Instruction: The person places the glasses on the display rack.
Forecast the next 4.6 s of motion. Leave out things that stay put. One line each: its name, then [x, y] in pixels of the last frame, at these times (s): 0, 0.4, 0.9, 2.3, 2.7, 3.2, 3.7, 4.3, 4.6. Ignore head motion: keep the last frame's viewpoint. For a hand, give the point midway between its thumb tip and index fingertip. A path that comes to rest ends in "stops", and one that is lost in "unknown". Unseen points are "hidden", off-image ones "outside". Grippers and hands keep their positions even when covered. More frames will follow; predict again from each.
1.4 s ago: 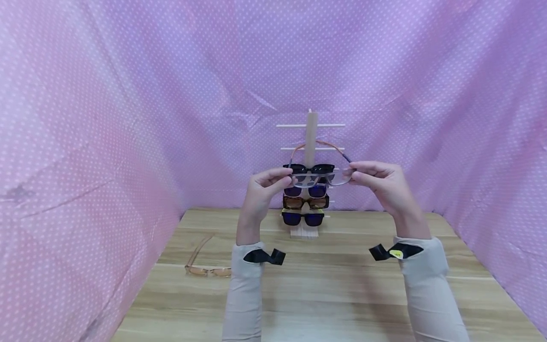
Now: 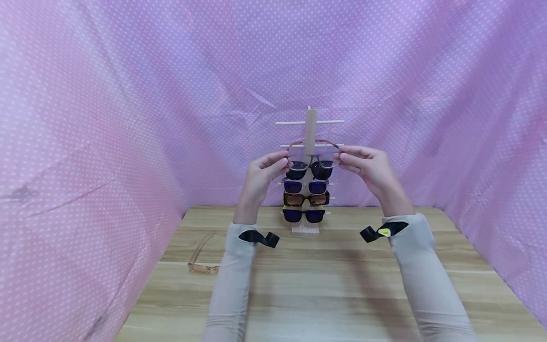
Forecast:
gray-framed clear glasses: [312, 161] [312, 157] [312, 150] stops
left hand: [286, 157] [284, 152] [284, 147] [286, 144] [286, 144] [287, 145] [284, 148] [282, 152] [279, 158]

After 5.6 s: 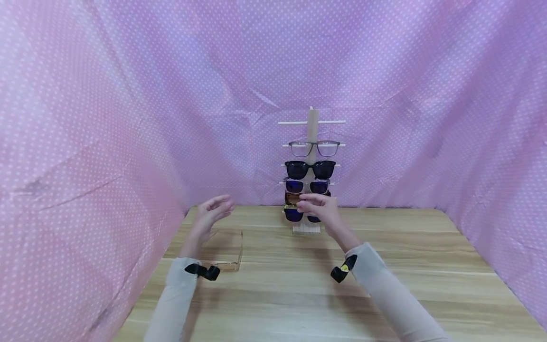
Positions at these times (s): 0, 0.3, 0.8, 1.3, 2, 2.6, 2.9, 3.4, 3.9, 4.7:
translucent orange glasses: [216, 263] [216, 263] [216, 263] [216, 263] [223, 240] [226, 242] [230, 243] [237, 236] [245, 219] [259, 187]
left hand: [226, 201] [215, 214] [198, 228] [192, 245] [195, 253] [197, 256] [199, 260] [205, 257] [209, 245] [204, 222]
right hand: [299, 201] [286, 214] [267, 232] [249, 247] [241, 257] [237, 260] [239, 260] [244, 255] [250, 242] [252, 215]

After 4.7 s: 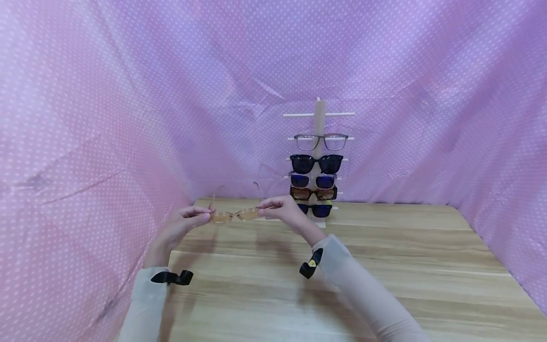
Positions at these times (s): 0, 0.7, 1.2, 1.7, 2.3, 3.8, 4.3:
translucent orange glasses: [234, 216] [236, 201] [244, 186] [263, 176] [294, 169] [323, 138] [321, 131]
left hand: [207, 218] [203, 204] [206, 188] [223, 177] [256, 168] [287, 134] [286, 126]
right hand: [255, 211] [260, 196] [272, 181] [295, 171] [332, 162] [359, 128] [355, 122]

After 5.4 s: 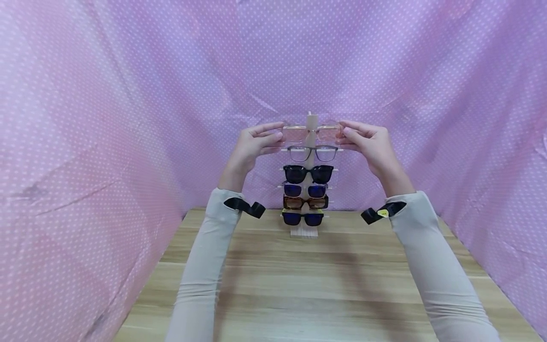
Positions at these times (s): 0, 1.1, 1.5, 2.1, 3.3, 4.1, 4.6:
translucent orange glasses: [312, 133] [313, 126] stops

